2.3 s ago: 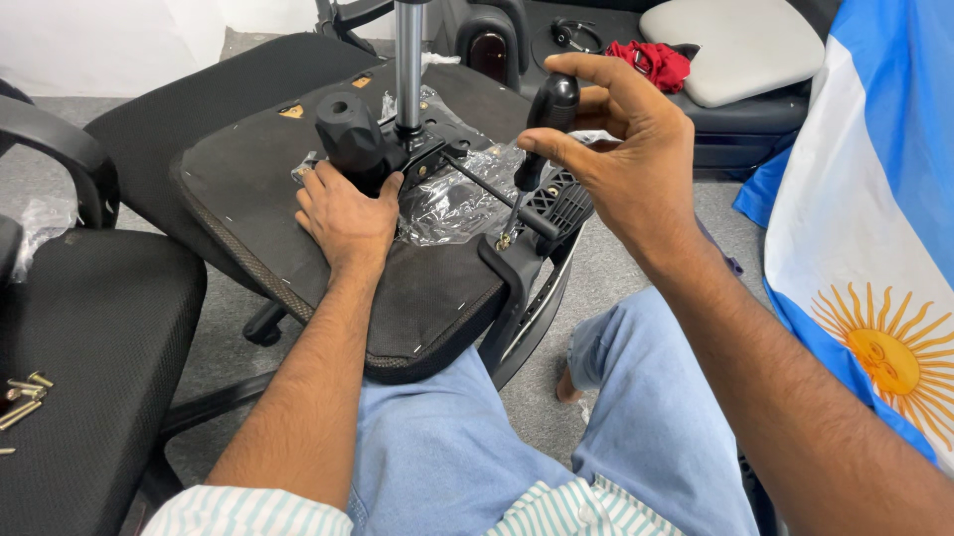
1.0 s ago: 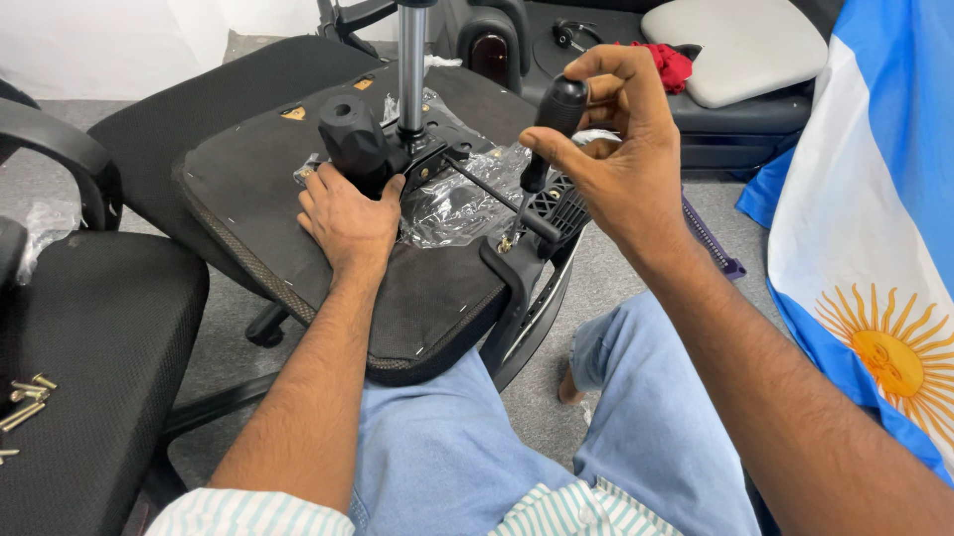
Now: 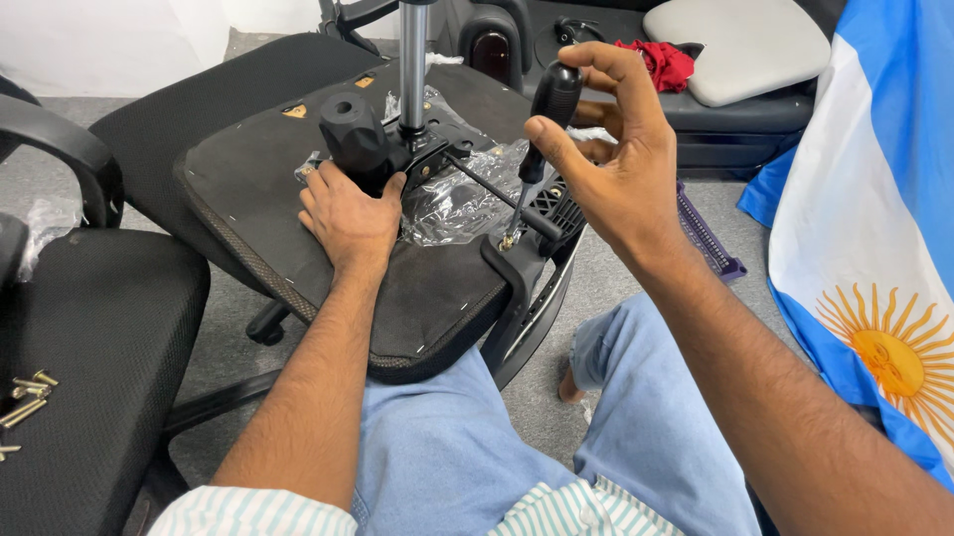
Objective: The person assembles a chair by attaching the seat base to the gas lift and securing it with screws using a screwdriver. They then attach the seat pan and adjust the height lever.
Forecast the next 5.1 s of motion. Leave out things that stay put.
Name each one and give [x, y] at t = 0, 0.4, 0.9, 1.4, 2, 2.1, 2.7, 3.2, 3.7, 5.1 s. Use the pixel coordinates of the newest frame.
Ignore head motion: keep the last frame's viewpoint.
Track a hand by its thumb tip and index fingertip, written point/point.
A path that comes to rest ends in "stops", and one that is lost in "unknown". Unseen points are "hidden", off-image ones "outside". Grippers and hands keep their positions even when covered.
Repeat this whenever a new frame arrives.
black-handled screwdriver: [541, 143] [543, 143] [547, 140] [530, 142] [519, 151] [520, 150] [540, 151] stops
right hand: [535, 135]/[572, 66] [542, 123]/[573, 63] [547, 116]/[579, 56] [524, 123]/[549, 60] [521, 134]/[526, 57] [521, 134]/[533, 61] [551, 138]/[570, 83] [524, 139]/[557, 66] [521, 146]/[554, 78] [533, 128]/[572, 81]

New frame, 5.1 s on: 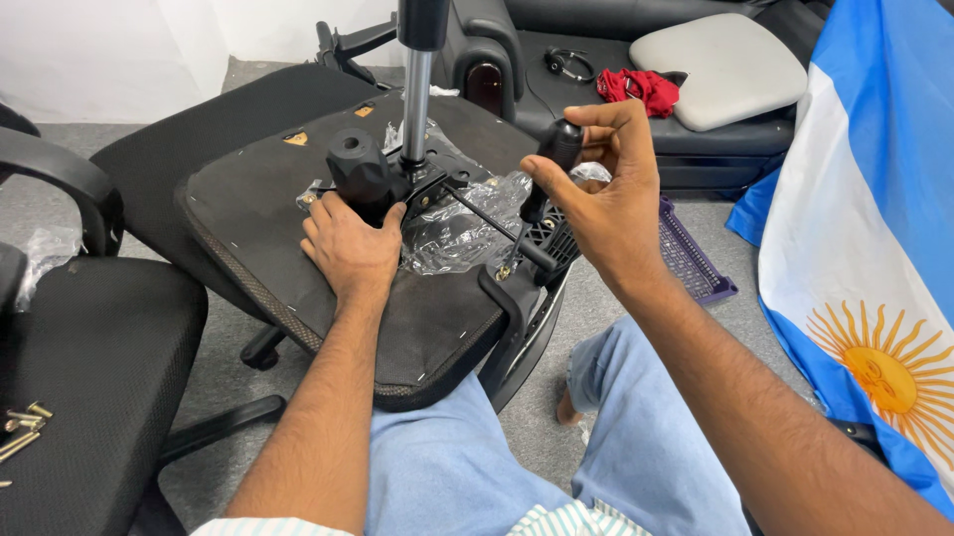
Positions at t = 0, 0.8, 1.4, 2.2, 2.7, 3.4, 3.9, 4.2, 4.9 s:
right hand: [532, 159]/[567, 116] [537, 183]/[560, 123] [539, 191]/[550, 128] [535, 170]/[577, 126] [525, 176]/[552, 106] [548, 159]/[567, 117] [547, 167]/[565, 115] [540, 172]/[560, 115] [551, 167]/[566, 109]

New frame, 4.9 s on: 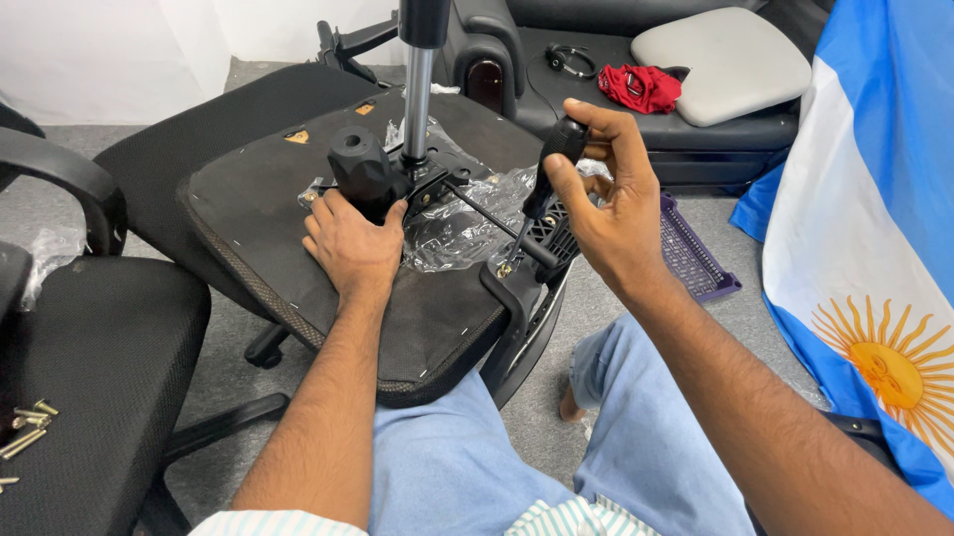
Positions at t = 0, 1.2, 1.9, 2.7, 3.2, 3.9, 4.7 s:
right hand: [553, 166]/[568, 109] [548, 168]/[570, 118] [546, 155]/[586, 119] [560, 172]/[578, 127] [555, 171]/[570, 118] stops

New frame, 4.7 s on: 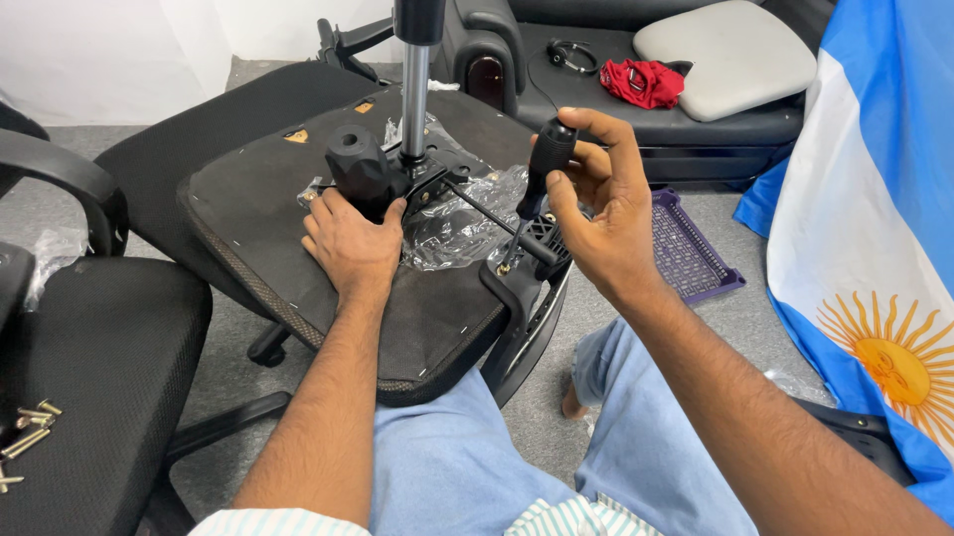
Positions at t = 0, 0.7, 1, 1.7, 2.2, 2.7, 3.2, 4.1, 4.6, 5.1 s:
left hand: [402, 207]/[341, 199] [402, 207]/[340, 199] [403, 206]/[341, 199] [404, 207]/[339, 197] [405, 207]/[338, 197] [405, 212]/[338, 200] [407, 229]/[350, 200] [402, 230]/[355, 200] stops
right hand: [548, 178]/[569, 121] [535, 171]/[567, 120] [540, 175]/[571, 123] [558, 183]/[591, 139] [551, 186]/[579, 137] [529, 192]/[544, 135] [535, 178]/[563, 130] [547, 183]/[573, 129] [548, 171]/[573, 119] [528, 171]/[559, 118]

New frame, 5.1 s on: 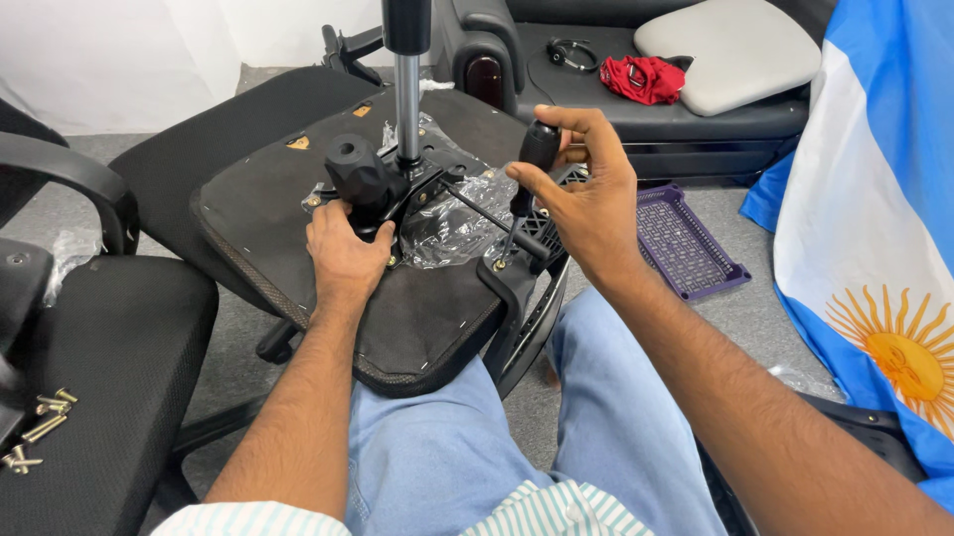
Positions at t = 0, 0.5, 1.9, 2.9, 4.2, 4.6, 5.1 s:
right hand: [512, 167]/[539, 114] [515, 171]/[544, 116] [520, 188]/[559, 132] [533, 173]/[567, 125] [531, 168]/[568, 125] [530, 181]/[542, 119] [523, 183]/[536, 127]

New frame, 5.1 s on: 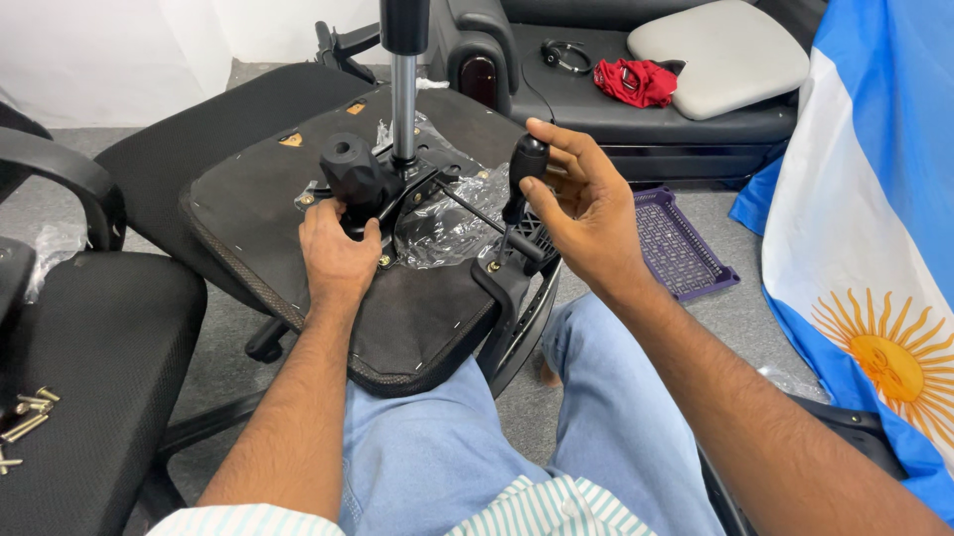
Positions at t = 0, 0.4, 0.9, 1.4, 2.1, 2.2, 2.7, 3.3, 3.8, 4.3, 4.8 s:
left hand: [374, 224]/[344, 204] [373, 224]/[343, 207] [373, 224]/[345, 205] [371, 225]/[345, 207] [369, 226]/[345, 206] [369, 226]/[345, 207] [368, 238]/[342, 206] [369, 249]/[346, 205] stops
right hand: [521, 186]/[534, 130] [539, 173]/[561, 133] [529, 193]/[543, 141] [519, 200]/[532, 141] [512, 191]/[532, 145] [509, 185]/[542, 143] [516, 198]/[537, 138] [528, 195]/[540, 137] [523, 205]/[550, 159] [516, 204]/[553, 163] [531, 205]/[561, 150]

